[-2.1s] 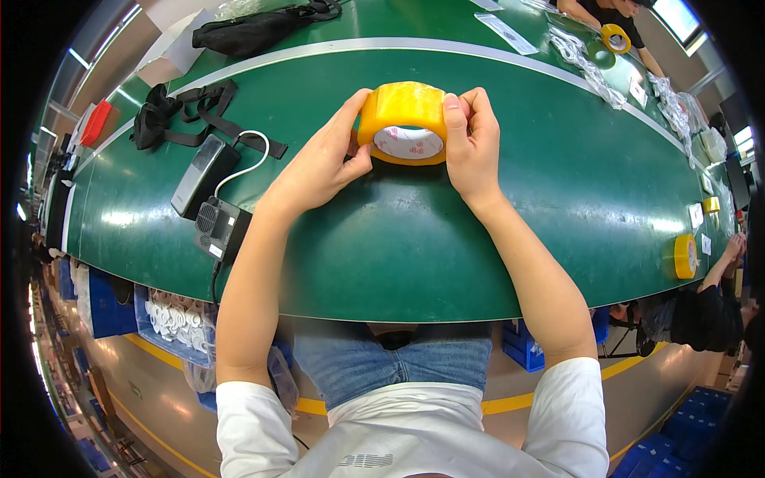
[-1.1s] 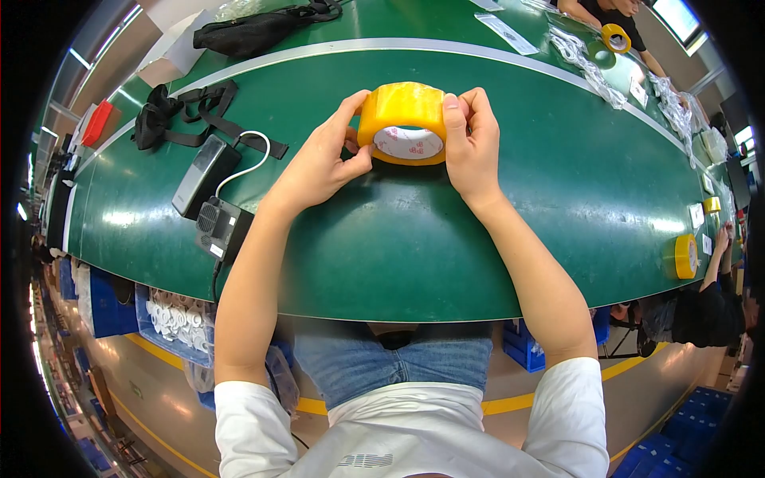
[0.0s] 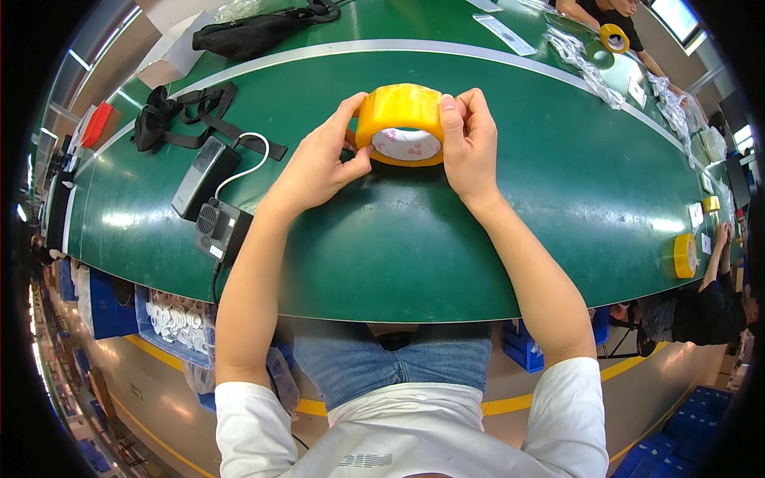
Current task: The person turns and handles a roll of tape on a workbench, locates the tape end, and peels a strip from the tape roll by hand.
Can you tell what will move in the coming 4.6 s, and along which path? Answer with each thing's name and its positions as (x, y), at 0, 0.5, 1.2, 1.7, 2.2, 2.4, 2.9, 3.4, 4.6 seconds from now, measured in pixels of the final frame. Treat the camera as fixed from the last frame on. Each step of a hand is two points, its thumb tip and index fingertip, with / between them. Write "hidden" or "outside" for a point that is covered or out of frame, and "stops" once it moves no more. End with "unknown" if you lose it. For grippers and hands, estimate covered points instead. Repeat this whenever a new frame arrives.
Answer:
left hand: (368, 153)/(366, 98) (370, 152)/(365, 96) (364, 152)/(371, 85) (365, 153)/(363, 97) (365, 151)/(364, 96) (365, 153)/(365, 97) (367, 152)/(364, 96) (367, 149)/(367, 93) (366, 148)/(371, 83)

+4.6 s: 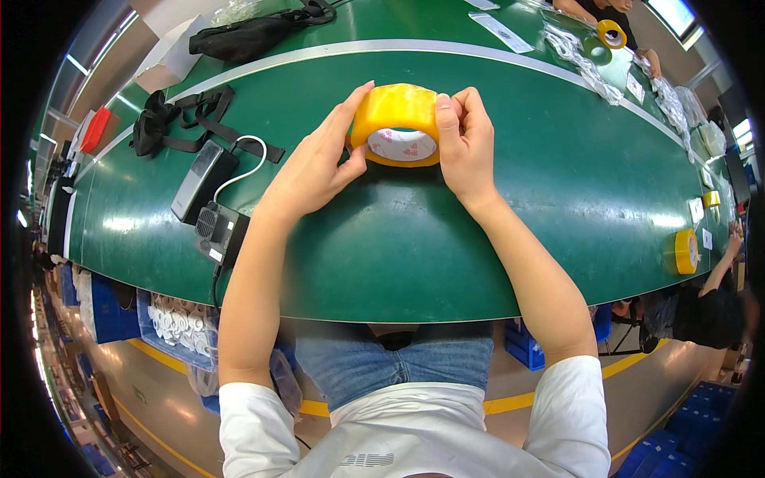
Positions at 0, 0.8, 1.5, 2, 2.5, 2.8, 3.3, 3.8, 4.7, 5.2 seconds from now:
yellow packing tape roll: (398, 124) (396, 125) (399, 125) (398, 125) (395, 125) (395, 125) (390, 126) (389, 128) (422, 113) (404, 126)
left hand: (362, 149)/(366, 84) (363, 150)/(365, 85) (360, 150)/(375, 83) (363, 149)/(379, 84) (354, 148)/(375, 82) (357, 147)/(375, 82) (355, 139)/(375, 79) (357, 133)/(347, 107) (367, 145)/(373, 110) (375, 139)/(362, 112)

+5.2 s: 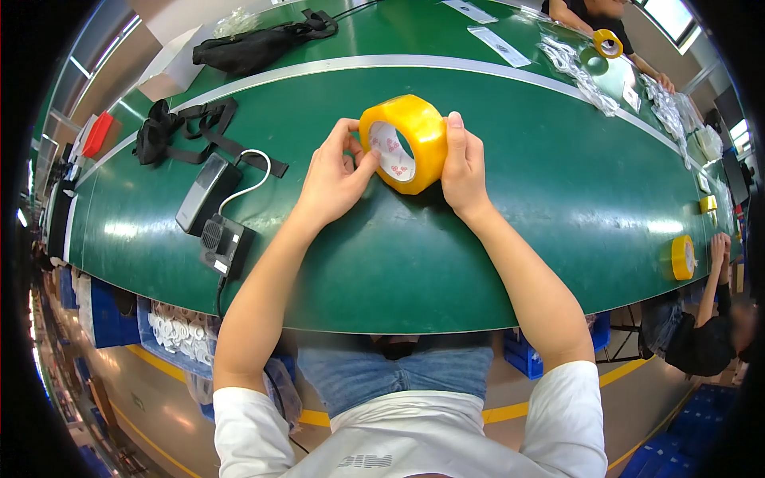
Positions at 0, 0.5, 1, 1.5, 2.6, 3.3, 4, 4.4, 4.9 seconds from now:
yellow packing tape roll: (404, 143) (388, 152) (388, 152) (388, 152) (390, 152) (406, 159) (408, 167) (406, 168) (376, 165)
left hand: (376, 155)/(364, 128) (369, 152)/(359, 119) (364, 153)/(357, 120) (365, 150)/(360, 117) (364, 150)/(354, 119) (369, 163)/(378, 111) (370, 165)/(391, 112) (370, 161)/(391, 112) (377, 172)/(373, 118)
right hand: (451, 118)/(434, 147) (427, 134)/(405, 166) (437, 127)/(409, 170) (434, 129)/(405, 170) (431, 131)/(421, 163) (412, 144)/(406, 135) (399, 173)/(399, 154) (400, 171)/(403, 156) (396, 153)/(401, 158)

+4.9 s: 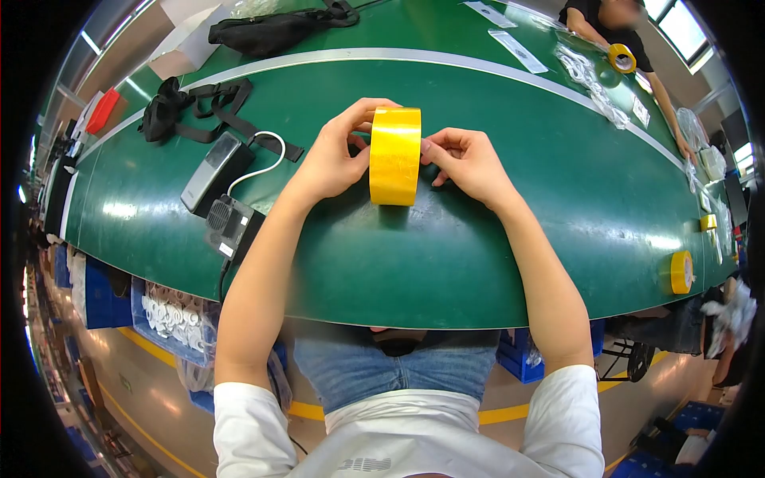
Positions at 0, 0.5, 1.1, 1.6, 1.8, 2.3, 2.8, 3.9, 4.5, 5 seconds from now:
yellow packing tape roll: (396, 157) (367, 151) (387, 139) (405, 145) (402, 150) (407, 140) stops
left hand: (397, 163)/(397, 109) (376, 134)/(369, 105) (347, 145)/(346, 87) (401, 211)/(390, 90) (403, 209)/(395, 98) (413, 183)/(402, 104) (404, 162)/(404, 148) (377, 155)/(379, 145) (377, 150)/(373, 149) (386, 157)/(388, 153)
right hand: (417, 146)/(420, 152) (415, 147)/(416, 155) (395, 209)/(424, 97) (398, 194)/(438, 89) (398, 199)/(434, 92) (401, 174)/(437, 91) (404, 173)/(426, 100) (400, 193)/(412, 124) (399, 191)/(405, 124) (403, 188)/(411, 112)

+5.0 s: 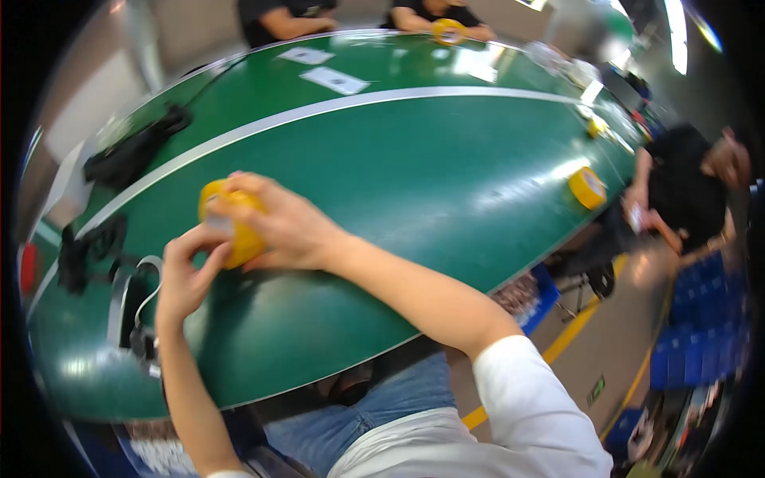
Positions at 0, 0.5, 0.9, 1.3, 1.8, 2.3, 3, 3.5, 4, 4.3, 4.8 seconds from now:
small white peeled strip: hidden hidden hidden (230, 241) (229, 239) (222, 235) (199, 219) (172, 228) (192, 226) (219, 233) (222, 223)
left hand: (225, 247)/(226, 243) (227, 247)/(228, 244) (228, 246)/(227, 242) (227, 242)/(223, 235) (222, 236)/(221, 228) (214, 232)/(212, 224) (185, 214)/(188, 212) (155, 218)/(162, 217) (180, 217)/(188, 216) (208, 222)/(218, 221) (206, 234)/(210, 215)
right hand: (251, 266)/(214, 207) (249, 264)/(214, 203) (249, 263)/(217, 199) (248, 262)/(218, 195) (249, 262)/(217, 196) (251, 261)/(213, 211) (250, 257)/(205, 235) (251, 256)/(207, 226) (244, 249)/(244, 180) (236, 255)/(231, 231) (247, 225)/(249, 223)

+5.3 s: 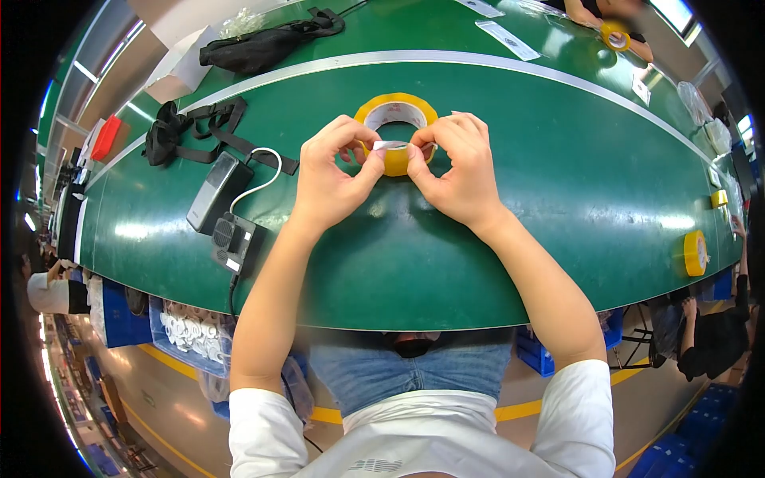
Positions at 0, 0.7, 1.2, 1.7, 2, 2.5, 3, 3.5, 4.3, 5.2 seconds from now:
left hand: (381, 152)/(375, 145) (381, 150)/(374, 114) (381, 155)/(384, 145) (382, 145)/(379, 140) (388, 148)/(383, 146) (389, 148)/(390, 141) (391, 148)/(393, 140) (390, 153)/(393, 143) (388, 159)/(385, 153) (382, 144)/(384, 133)
right hand: (414, 154)/(420, 151) (414, 148)/(418, 143) (409, 155)/(411, 151) (405, 159)/(404, 152) (406, 155)/(405, 149) (404, 158)/(403, 152) (408, 157)/(406, 150) (406, 151)/(406, 142) (407, 153)/(410, 149) (425, 134)/(417, 125)

